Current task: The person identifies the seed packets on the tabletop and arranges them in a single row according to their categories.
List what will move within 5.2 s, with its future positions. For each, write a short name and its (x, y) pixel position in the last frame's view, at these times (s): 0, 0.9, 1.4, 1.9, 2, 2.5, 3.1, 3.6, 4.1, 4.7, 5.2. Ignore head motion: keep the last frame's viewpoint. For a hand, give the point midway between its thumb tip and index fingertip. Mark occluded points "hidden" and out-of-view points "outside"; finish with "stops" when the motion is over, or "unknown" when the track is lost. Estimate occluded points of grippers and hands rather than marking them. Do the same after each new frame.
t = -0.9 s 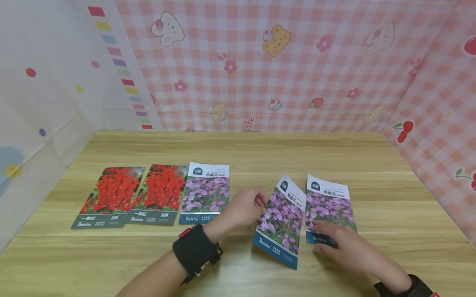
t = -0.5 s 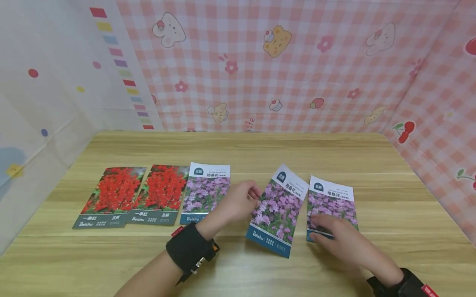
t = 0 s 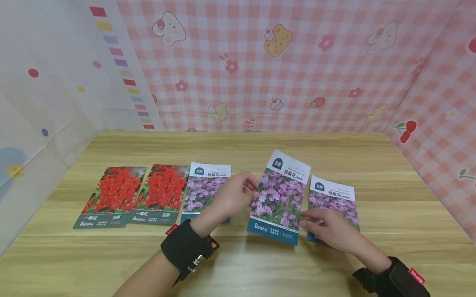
purple flower seed packet: (280, 197) (265, 184) (260, 189) (258, 193) stops
left hand: (255, 190) (242, 182) (236, 190) (236, 197) (236, 198) (236, 197) (237, 199) (237, 201) (239, 199) (252, 194) (272, 198)
right hand: (295, 216) (285, 197) (280, 198) (278, 199) (278, 199) (276, 200) (276, 203) (274, 202) (275, 201) (288, 196) (309, 196)

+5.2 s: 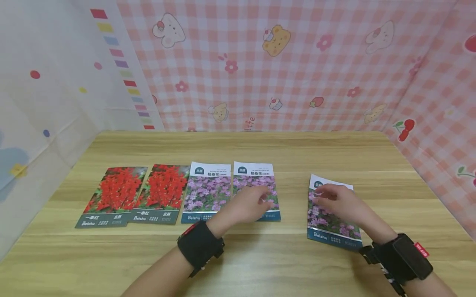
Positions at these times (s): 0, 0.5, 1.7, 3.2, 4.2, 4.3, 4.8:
purple flower seed packet: (332, 210) (333, 211) (333, 212) (329, 193) (310, 179) (307, 182) (304, 188)
left hand: (271, 196) (294, 209) (306, 236) (300, 199) (283, 184) (281, 185) (283, 189)
right hand: (308, 194) (333, 198) (348, 210) (345, 194) (328, 190) (327, 193) (323, 199)

